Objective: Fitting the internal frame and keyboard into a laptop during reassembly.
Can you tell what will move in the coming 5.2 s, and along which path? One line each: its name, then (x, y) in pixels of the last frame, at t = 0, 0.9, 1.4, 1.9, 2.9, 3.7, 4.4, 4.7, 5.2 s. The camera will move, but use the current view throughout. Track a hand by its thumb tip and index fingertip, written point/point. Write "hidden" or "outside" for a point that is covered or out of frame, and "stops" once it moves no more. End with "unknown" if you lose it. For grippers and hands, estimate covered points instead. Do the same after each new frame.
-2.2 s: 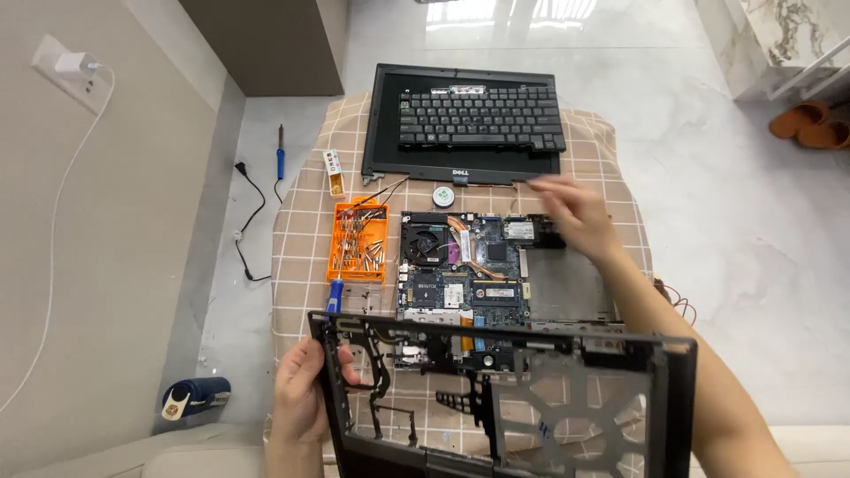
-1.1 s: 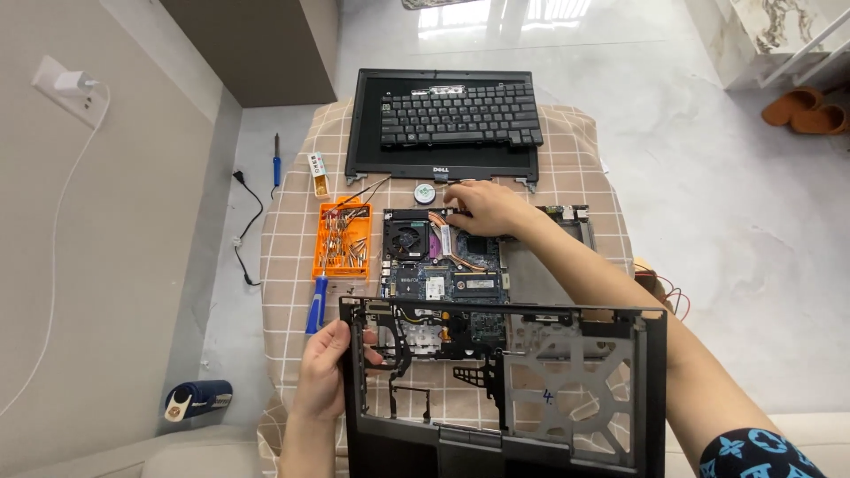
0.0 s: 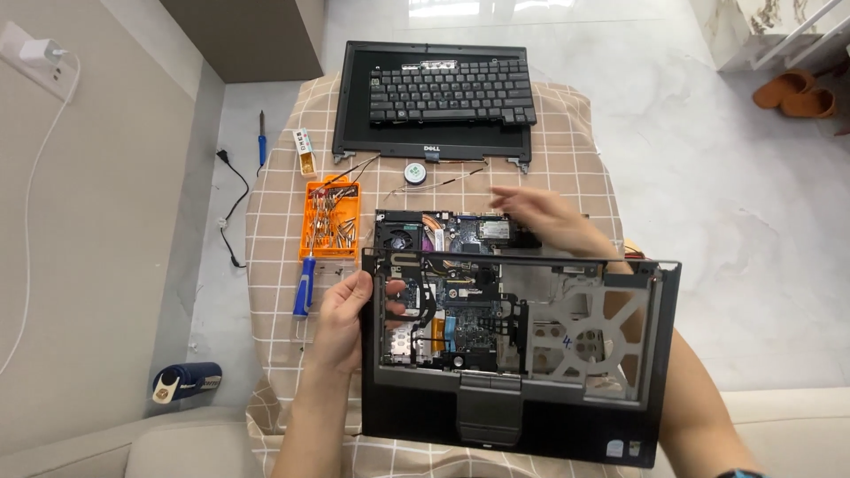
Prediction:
black laptop palmrest frame: (511, 356) (574, 359) (544, 366) (516, 322) (487, 291) (484, 292) stops
left hand: (365, 272)/(388, 279) (368, 402)/(393, 403) (352, 401)/(369, 430) (355, 308)/(354, 314) (389, 227)/(376, 218) (391, 226)/(383, 209) (389, 230)/(382, 207) (390, 229)/(382, 207) (431, 219)/(418, 192)
right hand: (509, 201)/(488, 190) (756, 350)/(716, 322) (741, 344)/(706, 319) (629, 313)/(670, 241) (557, 265)/(600, 240) (558, 264)/(600, 244) (456, 394)/(451, 325) (455, 259)/(474, 204) (439, 245)/(458, 203)

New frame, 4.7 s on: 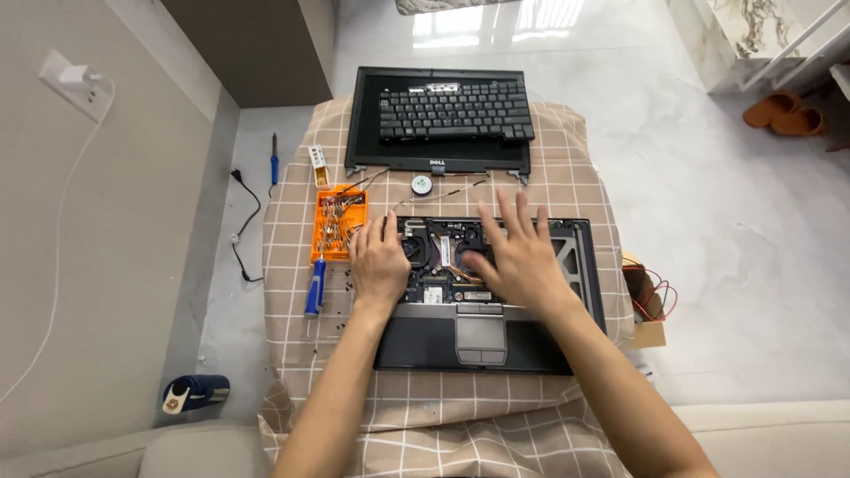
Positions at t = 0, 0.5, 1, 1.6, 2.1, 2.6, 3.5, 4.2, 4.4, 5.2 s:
black laptop palmrest frame: (486, 297) (490, 298) (487, 298) (492, 299) (493, 298) (492, 297) (493, 301) (508, 284) (517, 277) (548, 289)
gray laptop base with motherboard: (481, 288) (481, 288) (481, 288) (481, 288) (481, 288) (481, 288) (491, 289) (506, 269) (519, 260) (545, 272)
left hand: (400, 235)/(393, 215) (439, 224)/(427, 200) (476, 260)/(446, 217) (476, 254)/(448, 216) (535, 242)/(520, 203) (481, 214)/(472, 184) (421, 194)/(406, 213) (381, 155)/(386, 221) (378, 194)/(396, 232) (339, 284)/(396, 260)
right hand: (462, 259)/(479, 209) (447, 249)/(464, 211) (476, 206)/(470, 198) (549, 198)/(559, 184) (551, 194)/(564, 180) (550, 197)/(560, 184) (537, 202)/(553, 229) (616, 155)/(638, 212) (695, 201)/(690, 248) (404, 277)/(427, 252)

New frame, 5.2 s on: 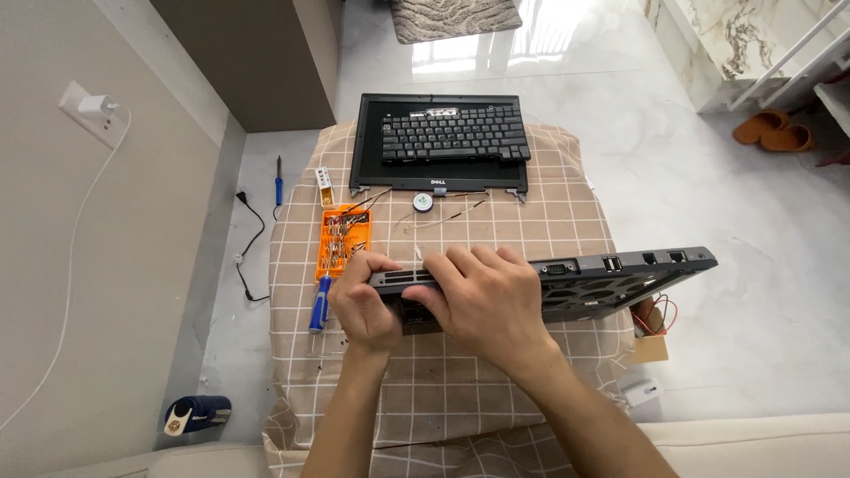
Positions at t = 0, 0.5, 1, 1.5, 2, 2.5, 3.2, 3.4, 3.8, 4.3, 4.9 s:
black laptop palmrest frame: (545, 299) (513, 298) (538, 290) (545, 275) (541, 280) (526, 316) (544, 316) (533, 304) (527, 323) (572, 325) (550, 361)
gray laptop base with motherboard: (542, 283) (513, 284) (539, 275) (551, 255) (542, 265) (526, 300) (544, 297) (532, 287) (521, 300) (566, 296) (548, 308)
left hand: (348, 296)/(400, 274) (368, 300)/(395, 292) (348, 304)/(391, 288) (360, 287)/(411, 257) (465, 306)/(436, 277) (391, 359)/(384, 307) (445, 352)/(435, 336) (401, 339)/(405, 327) (359, 330)/(389, 344) (351, 308)/(377, 297) (555, 350)/(547, 316)
right hand: (409, 289)/(429, 265) (600, 255)/(603, 243) (742, 266)/(695, 279) (637, 221)/(651, 226) (701, 254)/(672, 214) (645, 270)/(589, 263) (635, 287)/(615, 279) (730, 277)/(691, 251) (734, 272)/(648, 277) outside/(721, 298) (768, 443)/(683, 332)

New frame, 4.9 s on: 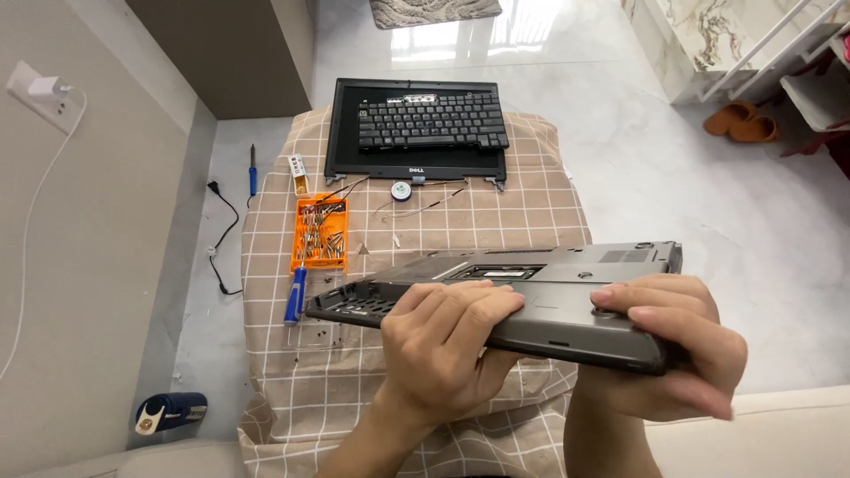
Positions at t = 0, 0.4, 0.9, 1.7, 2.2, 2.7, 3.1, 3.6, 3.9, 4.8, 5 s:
black laptop palmrest frame: (518, 345) (507, 343) (548, 347) (512, 322) (501, 318) (494, 342) (490, 338) (454, 359) (453, 359) (423, 355) (426, 354)
gray laptop base with motherboard: (518, 292) (507, 290) (534, 301) (509, 292) (498, 285) (474, 283) (470, 281) (453, 289) (451, 290) (428, 283) (431, 286)
left hand: (522, 334)/(515, 300) (506, 332)/(499, 296) (411, 370)/(407, 295) (478, 333)/(390, 303) (461, 314)/(394, 286) (511, 351)/(506, 304) (499, 351)/(493, 295) (528, 363)/(529, 305) (531, 375)/(517, 321) (479, 373)/(470, 315) (471, 354)/(460, 360)
right hand: (723, 417)/(646, 312) (616, 344)/(643, 288) (705, 341)/(668, 285) (567, 330)/(623, 285) (552, 337)/(618, 297) (532, 373)/(565, 326) (522, 367)/(558, 309) (564, 395)/(559, 330) (575, 390)/(560, 338) (538, 368)/(514, 320) (515, 381)/(498, 322)

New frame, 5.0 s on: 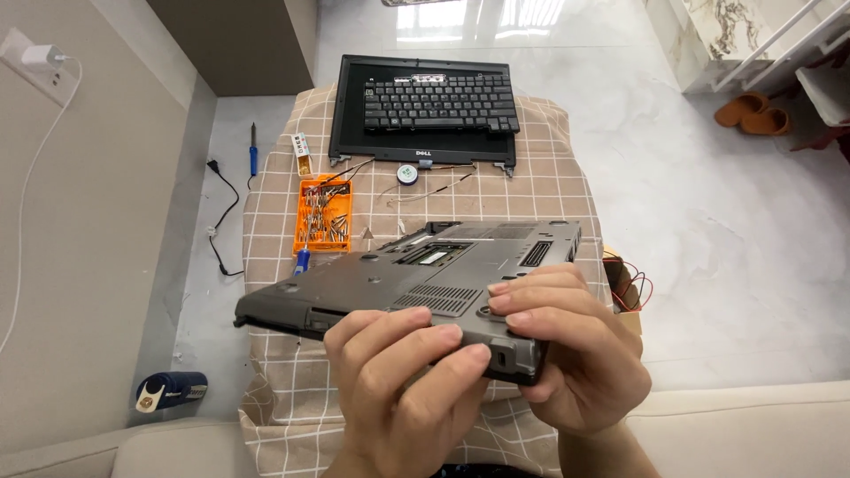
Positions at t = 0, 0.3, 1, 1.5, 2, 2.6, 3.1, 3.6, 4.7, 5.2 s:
black laptop palmrest frame: (438, 352) (437, 340) (444, 357) (443, 364) (544, 265) (578, 278) (588, 284) (578, 285) (586, 268) (588, 268)
gray laptop base with motherboard: (445, 279) (437, 273) (436, 279) (437, 282) (543, 242) (571, 237) (579, 240) (574, 232) (577, 221) (579, 220)
left hand: (487, 354)/(475, 359) (492, 378)/(492, 303) (475, 375)/(483, 316) (432, 388)/(411, 316) (410, 319)/(360, 225) (470, 271)/(467, 249) (473, 273)/(471, 253) (506, 305)/(483, 261) (555, 263)/(566, 260) (548, 271)/(551, 256)
right hand: (535, 385)/(515, 320) (536, 381)/(517, 322) (528, 388)/(508, 318) (510, 280)/(511, 258) (607, 232)/(607, 227) (667, 255)/(666, 223) (580, 295)/(627, 257) (577, 286)/(598, 255) (581, 276)/(599, 243) (581, 275)/(598, 241)

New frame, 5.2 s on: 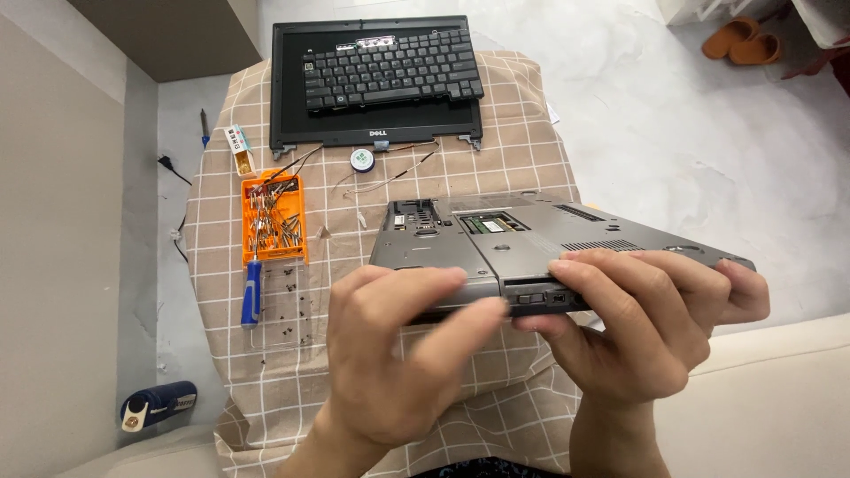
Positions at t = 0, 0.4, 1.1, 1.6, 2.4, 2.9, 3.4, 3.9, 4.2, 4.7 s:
black laptop palmrest frame: (545, 309) (534, 302) (516, 288) (531, 310) (538, 316) (535, 316) (563, 273) (544, 277) (536, 271) (534, 285)
gray laptop base with motherboard: (531, 246) (528, 238) (517, 239) (519, 248) (527, 247) (524, 245) (533, 218) (533, 204) (536, 197) (540, 195)
left hand: (494, 321)/(494, 306) (477, 318)/(408, 268) (428, 308)/(377, 268) (439, 396)/(387, 281) (485, 363)/(464, 308) (480, 367)/(474, 312) (440, 315)/(482, 308) (444, 305)/(512, 280) (462, 298)/(499, 277) (510, 316)/(497, 257)
right hand: (536, 318)/(560, 262) (526, 310)/(548, 267) (514, 294)/(542, 238) (516, 333)/(592, 235) (555, 325)/(558, 262) (544, 333)/(558, 260) (549, 289)/(562, 301) (524, 261)/(567, 271) (487, 317)/(564, 257) (534, 302)/(581, 275)

